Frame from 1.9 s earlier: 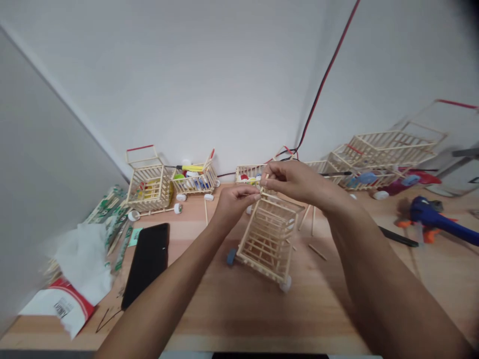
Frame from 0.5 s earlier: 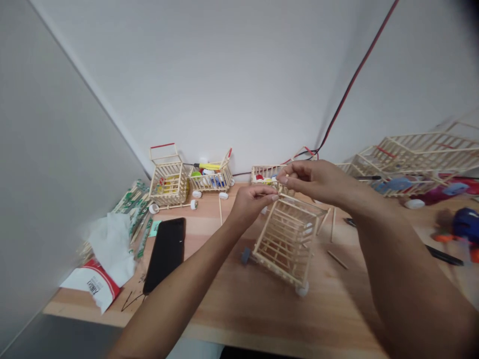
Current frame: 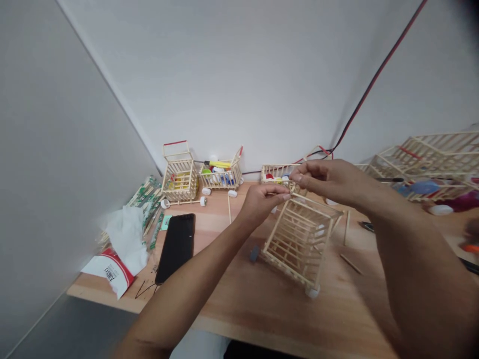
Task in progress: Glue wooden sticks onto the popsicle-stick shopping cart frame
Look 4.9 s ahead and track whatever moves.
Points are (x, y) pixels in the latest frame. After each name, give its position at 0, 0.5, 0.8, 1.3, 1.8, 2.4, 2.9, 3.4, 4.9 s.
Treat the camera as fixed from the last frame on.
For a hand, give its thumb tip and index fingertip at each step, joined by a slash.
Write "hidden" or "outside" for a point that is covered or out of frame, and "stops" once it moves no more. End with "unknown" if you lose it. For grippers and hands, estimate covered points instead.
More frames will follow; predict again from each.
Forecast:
right hand: (287, 180)/(296, 186) (293, 167)/(305, 186) (300, 163)/(307, 183) (299, 162)/(307, 185) (296, 165)/(305, 188) (307, 154)/(302, 179) (298, 164)/(305, 189) (321, 173)/(317, 189) (293, 187)/(299, 191)

